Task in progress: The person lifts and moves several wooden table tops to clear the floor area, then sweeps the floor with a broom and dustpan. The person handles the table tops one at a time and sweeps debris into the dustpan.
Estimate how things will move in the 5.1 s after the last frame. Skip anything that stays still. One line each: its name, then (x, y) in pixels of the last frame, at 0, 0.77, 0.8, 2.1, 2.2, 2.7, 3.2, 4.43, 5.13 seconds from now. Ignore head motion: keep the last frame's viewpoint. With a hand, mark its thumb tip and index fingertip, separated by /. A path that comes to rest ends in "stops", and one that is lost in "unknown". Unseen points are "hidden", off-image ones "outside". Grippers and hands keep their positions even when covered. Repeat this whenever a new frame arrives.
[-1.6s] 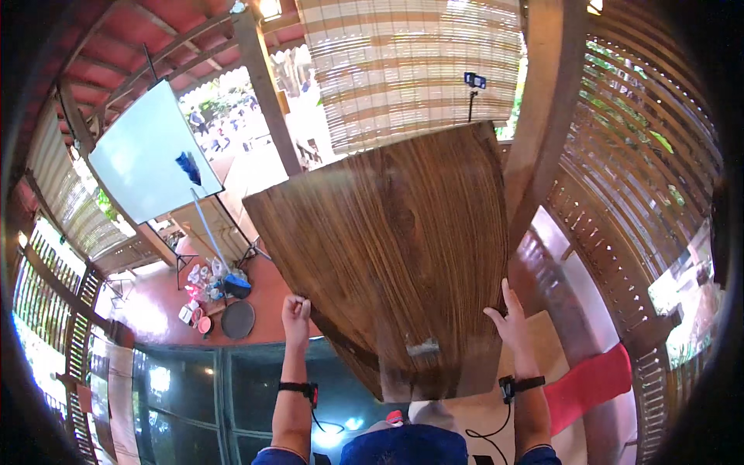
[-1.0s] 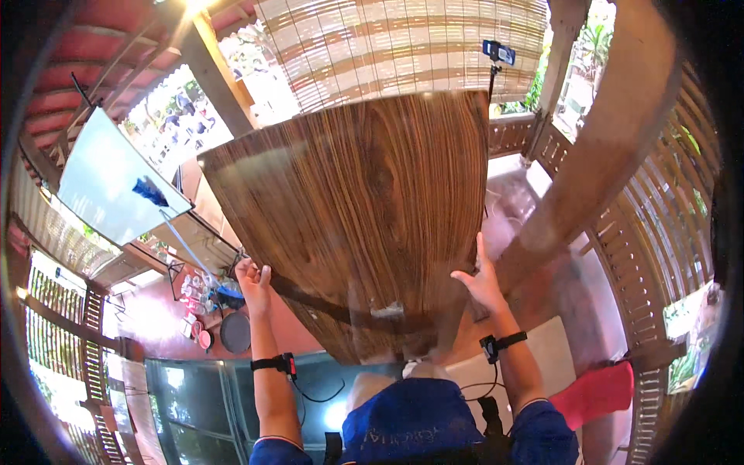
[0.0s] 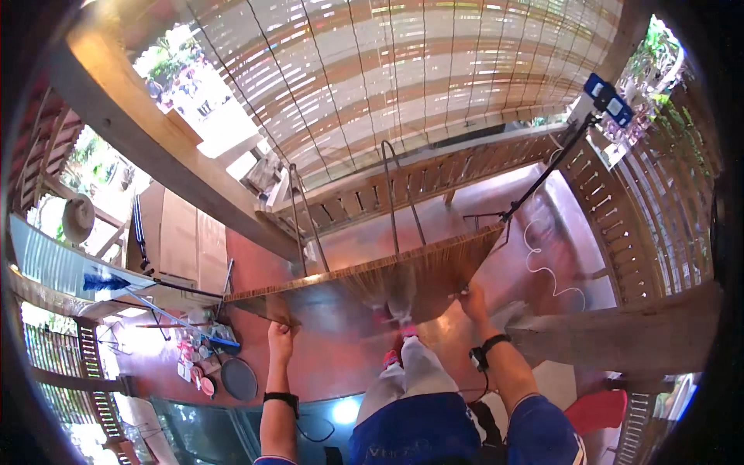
wooden table with bold grain and hairpin legs: (370, 293) (371, 262) (372, 262) (367, 241) (367, 241) (370, 242) (370, 242) hidden hidden
left hand: (294, 325)/(291, 319) (301, 295)/(300, 289) (302, 294)/(300, 289) (306, 279)/(298, 267) (307, 273)/(295, 260) (306, 291)/(293, 282) (309, 415)/(302, 411) outside outside
right hand: (454, 291)/(458, 288) (438, 259)/(441, 250) (438, 259)/(442, 249) (433, 248)/(438, 236) (433, 250)/(439, 238) (439, 251)/(447, 238) (429, 319)/(428, 311) (252, 425)/(254, 422) (225, 457)/(226, 454)

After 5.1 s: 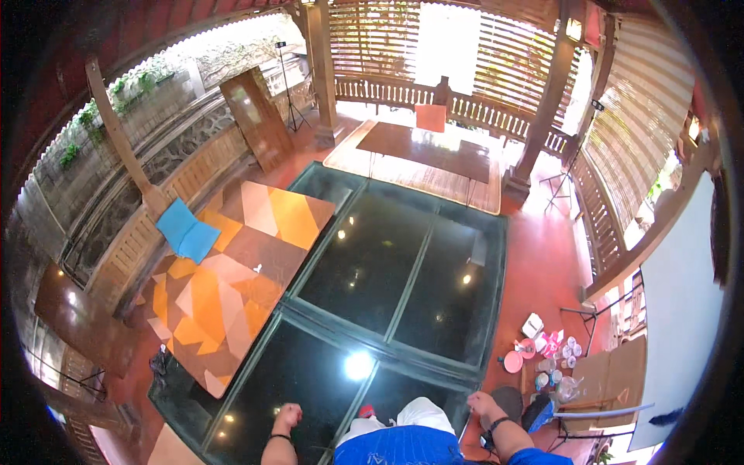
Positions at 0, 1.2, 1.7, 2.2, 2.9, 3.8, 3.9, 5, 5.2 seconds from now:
dark brown wooden table with hairpin legs: (424, 149) (424, 149) (424, 149) (424, 149) (424, 149) (404, 141) (404, 137) (468, 90) (487, 97)
left hand: (297, 412)/(300, 417) (336, 253)/(336, 255) (372, 184)/(371, 188) (369, 164)/(368, 169) (381, 160)/(372, 170) (388, 167)/(383, 171) (387, 164)/(382, 168) (420, 97)/(418, 96) (439, 95)/(438, 92)
right hand: (463, 403)/(464, 404) (456, 249)/(458, 250) (476, 250)/(477, 256) (472, 165)/(474, 168) (415, 130)/(415, 126) (424, 128)/(422, 125) (425, 125)/(423, 121) (485, 112)/(494, 110) (495, 126)/(505, 127)

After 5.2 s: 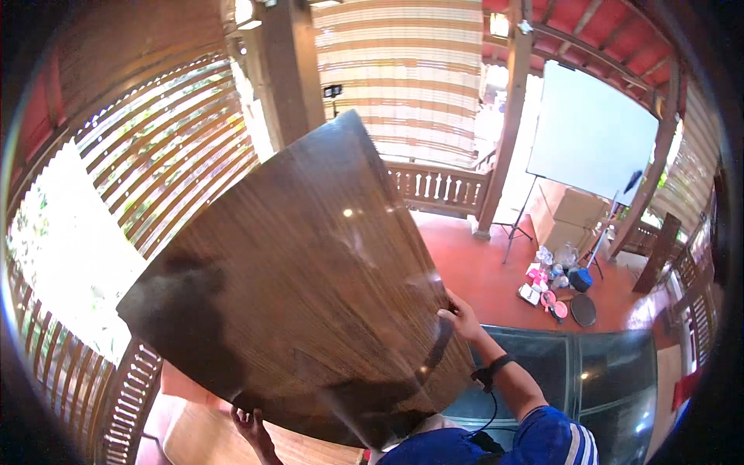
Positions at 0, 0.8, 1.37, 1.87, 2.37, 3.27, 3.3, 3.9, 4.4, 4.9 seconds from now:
dark brown wooden table with hairpin legs: (308, 291) (453, 220) (453, 179) (450, 171) (455, 182) (456, 186) (457, 186) (460, 190) stops
left hand: (259, 412)/(237, 404) (374, 250)/(366, 233) (383, 184)/(379, 173) (391, 171)/(389, 162) (406, 179)/(403, 170) (413, 184)/(410, 177) (413, 184)/(411, 177) (413, 190)/(409, 183) (418, 186)/(410, 180) (411, 184)/(400, 179)
right hand: (440, 313)/(442, 289) (527, 271)/(531, 263) (506, 246)/(510, 235) (497, 230)/(501, 224) (499, 221)/(502, 220) (499, 219)/(502, 218) (499, 219)/(501, 217) (498, 220)/(500, 216) (496, 215)/(506, 209) (506, 223)/(514, 221)

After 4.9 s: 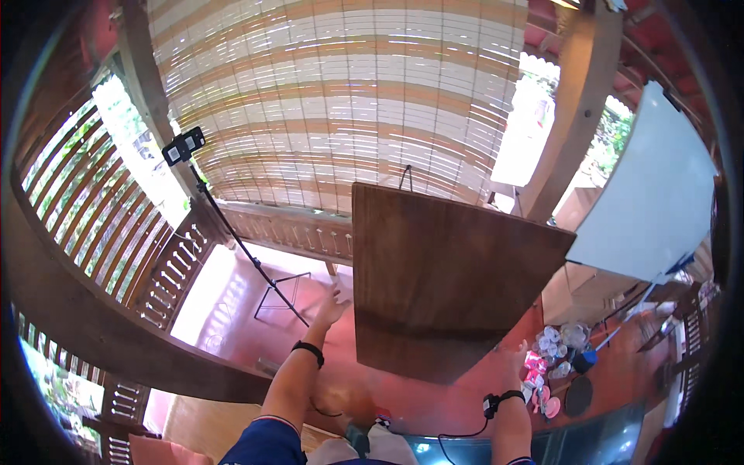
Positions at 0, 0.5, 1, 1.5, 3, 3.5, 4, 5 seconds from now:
left hand: (354, 300)/(338, 283) (303, 408)/(303, 407) (377, 448)/(373, 448) outside outside outside outside (347, 338)/(345, 328)
right hand: (508, 349)/(522, 342) outside outside outside unknown

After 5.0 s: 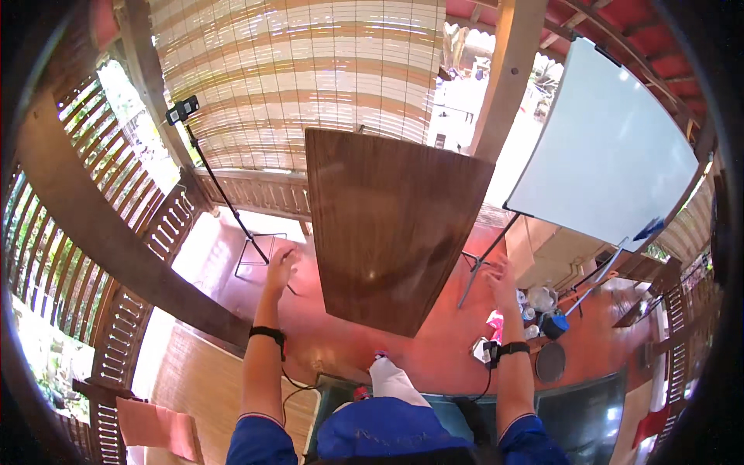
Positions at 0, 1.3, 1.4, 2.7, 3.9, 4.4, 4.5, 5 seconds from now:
dark brown wooden table with hairpin legs: (389, 227) (387, 210) (387, 209) (392, 197) (394, 228) stops
left hand: (294, 255)/(294, 249) (316, 171)/(313, 170) (317, 170)/(314, 170) (325, 166)/(323, 163) (382, 369)/(380, 370) (431, 421)/(425, 418) (442, 429)/(436, 422) (517, 456)/(513, 453)
right hand: (484, 275)/(497, 255) (479, 199)/(492, 185) (479, 199)/(492, 185) (470, 192)/(487, 180) outside outside outside outside

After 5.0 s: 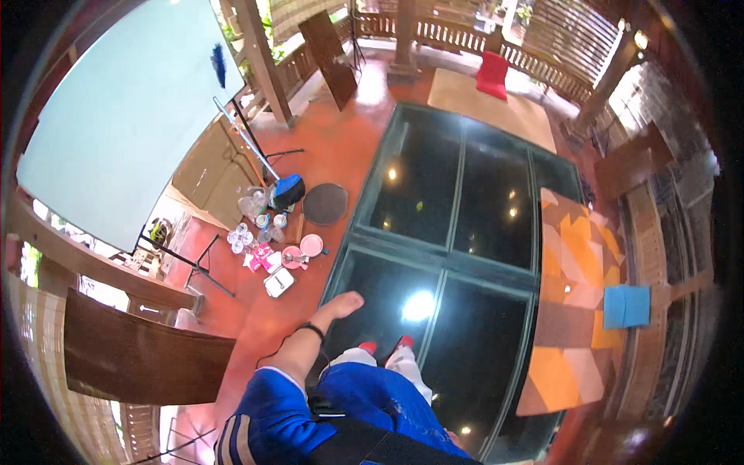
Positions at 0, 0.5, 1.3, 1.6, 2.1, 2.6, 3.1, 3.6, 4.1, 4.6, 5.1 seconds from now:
blue broom with long pale handle: (258, 157) (258, 157) (258, 157) (258, 157) (258, 157) (258, 157) (258, 157) (253, 136) (264, 109) (286, 100) (310, 113)
dustpan with long orange handle: hidden (257, 155) (257, 155) (257, 155) (257, 155) (257, 155) (257, 155) (261, 151) (276, 125) (313, 109) (375, 100)
left hand: (362, 305)/(360, 306) (324, 350)/(325, 356) (338, 228)/(339, 233) (354, 249)/(355, 252) (342, 226)/(344, 230) (254, 157)/(253, 156) (239, 139)/(232, 154) (249, 137)/(248, 142) (258, 108)/(257, 119) (288, 93)/(287, 101) (373, 85)/(367, 92)
right hand: (444, 428)/(437, 430) (483, 286)/(484, 289) (488, 240)/(489, 243) (451, 156)/(456, 158) (355, 124)/(357, 127) (288, 106)/(288, 109) (236, 125)/(234, 126) (238, 119)/(239, 122) (243, 86)/(248, 93) (257, 80)/(263, 82) (293, 90)/(294, 94)

